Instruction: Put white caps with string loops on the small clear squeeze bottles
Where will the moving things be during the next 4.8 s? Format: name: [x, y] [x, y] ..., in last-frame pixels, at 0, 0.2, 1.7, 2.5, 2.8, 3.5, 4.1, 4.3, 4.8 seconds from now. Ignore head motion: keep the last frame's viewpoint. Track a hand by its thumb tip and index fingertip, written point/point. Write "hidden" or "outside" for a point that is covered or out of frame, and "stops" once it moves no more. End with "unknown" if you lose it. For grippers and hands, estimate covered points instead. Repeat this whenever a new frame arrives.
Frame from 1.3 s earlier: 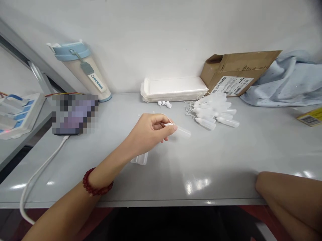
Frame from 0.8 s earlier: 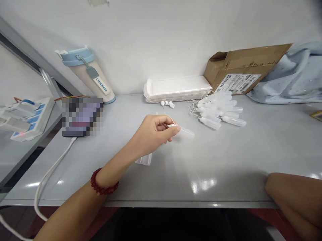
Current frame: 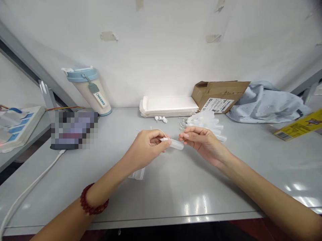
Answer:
small clear squeeze bottle: [175, 144] [176, 144] [177, 144] [178, 144] [178, 142] [180, 143] [180, 142] [179, 144] [180, 147]
left hand: [171, 141]/[171, 144] [173, 141]/[172, 145] [179, 149]/[174, 141] [176, 149]/[173, 148] [178, 147]/[175, 145] [174, 147]/[175, 149] [173, 137]/[172, 154] [176, 141]/[172, 157] [177, 151]/[170, 160]
right hand: [185, 135]/[185, 134] [186, 136]/[187, 136] [182, 140]/[175, 144] [182, 138]/[181, 149] [185, 137]/[179, 144] [184, 136]/[186, 151] [181, 143]/[176, 142] [183, 140]/[180, 149] [182, 137]/[185, 151]

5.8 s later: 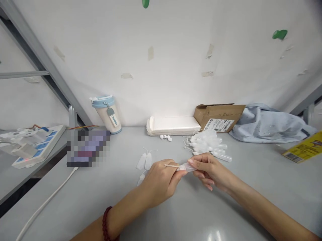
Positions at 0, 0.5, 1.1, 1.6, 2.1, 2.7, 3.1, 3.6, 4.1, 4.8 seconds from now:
small clear squeeze bottle: [188, 167] [202, 142] [207, 142] [204, 145] hidden hidden hidden hidden hidden hidden
small clear squeeze bottle: [147, 193] [147, 193] [147, 193] [147, 193] [147, 193] [148, 190] [160, 186] [173, 163] [174, 170] [178, 173]
small white cap: hidden hidden [167, 142] [151, 138] [150, 148] [151, 150] [154, 150] [163, 156] [167, 163] [170, 173]
left hand: [183, 171]/[176, 184] [164, 145]/[168, 144] [165, 144]/[171, 143] [153, 140]/[154, 136] [152, 148]/[152, 144] [149, 152]/[153, 151] [153, 152]/[156, 151] [164, 156]/[166, 152] [168, 165]/[171, 163] [173, 166]/[171, 176]
right hand: [188, 161]/[197, 175] [200, 145]/[196, 139] [203, 140]/[200, 138] [195, 151]/[192, 149] [152, 211]/[147, 186] [155, 207]/[149, 196] [160, 202]/[158, 194] [177, 177]/[171, 173] [182, 179]/[177, 180] [179, 169]/[181, 170]

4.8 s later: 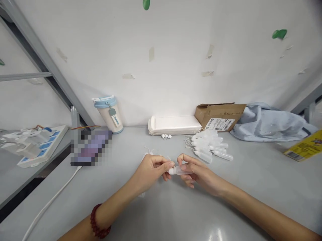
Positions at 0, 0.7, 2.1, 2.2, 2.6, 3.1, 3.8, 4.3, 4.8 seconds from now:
small clear squeeze bottle: [180, 171] [181, 170] [181, 172] [180, 171] [183, 167] [182, 170] [183, 172] [178, 169] [179, 164]
small white cap: [172, 171] [174, 170] hidden hidden [176, 166] [175, 169] [173, 169] [173, 166] [172, 163]
left hand: [175, 164]/[173, 174] [178, 169]/[172, 180] [178, 166]/[174, 185] [177, 165]/[173, 184] [176, 164]/[176, 178] [177, 171]/[174, 183] [174, 160]/[172, 181] [174, 165]/[167, 180] [170, 162]/[167, 168]
right hand: [181, 167]/[183, 168] [180, 166]/[184, 167] [179, 165]/[180, 168] [179, 166]/[180, 168] [179, 166]/[179, 166] [181, 163]/[182, 171] [180, 176]/[180, 169] [179, 165]/[184, 172] [182, 160]/[185, 166]

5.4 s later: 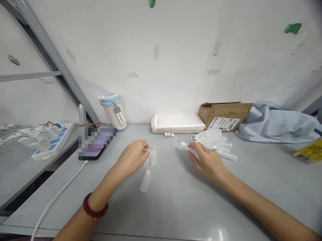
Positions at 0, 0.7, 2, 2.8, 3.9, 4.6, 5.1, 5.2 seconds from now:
small clear squeeze bottle: hidden [148, 154] [175, 160] [176, 164] [180, 160] [180, 160] [184, 156] [183, 155]
small white cap: hidden hidden hidden hidden hidden [170, 140] [174, 143] [174, 145]
left hand: [148, 150]/[148, 151] [148, 152]/[150, 151] [178, 164]/[179, 158] [175, 162]/[175, 164] [166, 138]/[167, 134] [166, 143]/[172, 138] [173, 146]/[177, 146] [174, 147]/[179, 147]
right hand: [191, 151]/[189, 148] [190, 154]/[190, 156] [180, 169]/[173, 158] [178, 171]/[174, 162] [182, 166]/[177, 158] [183, 165]/[177, 156] [184, 160]/[179, 151] [185, 159]/[180, 151]

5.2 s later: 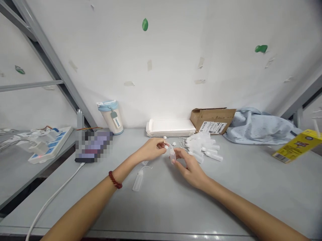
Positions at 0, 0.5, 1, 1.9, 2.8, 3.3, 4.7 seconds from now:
small white cap: [166, 147] [164, 152] [164, 152] [165, 155] [168, 156] [167, 155] hidden
left hand: [166, 149]/[170, 149] [166, 154]/[170, 155] [168, 155]/[167, 152] [169, 156]/[169, 155] [170, 155]/[173, 158] [170, 158]/[171, 157] [170, 153]/[173, 156]
right hand: [175, 160]/[171, 152] [174, 160]/[168, 153] [175, 159]/[169, 150] [176, 160]/[166, 152] [176, 155]/[172, 153] [176, 154]/[173, 153] [177, 152]/[174, 153]

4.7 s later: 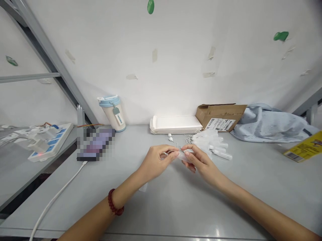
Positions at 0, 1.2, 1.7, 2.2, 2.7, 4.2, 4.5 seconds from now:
small clear squeeze bottle: [183, 155] [185, 155] [184, 157] [184, 156] [183, 157] [198, 144] hidden
left hand: [179, 153]/[181, 155] [180, 152]/[179, 161] [180, 154]/[176, 167] [181, 159]/[180, 163] [180, 152]/[175, 168] [170, 140]/[176, 141] [169, 141]/[174, 142]
right hand: [186, 151]/[181, 152] [186, 156]/[182, 153] [188, 154]/[184, 158] [188, 148]/[190, 159] [186, 155]/[182, 160] [194, 148]/[192, 149] [184, 155]/[182, 155]

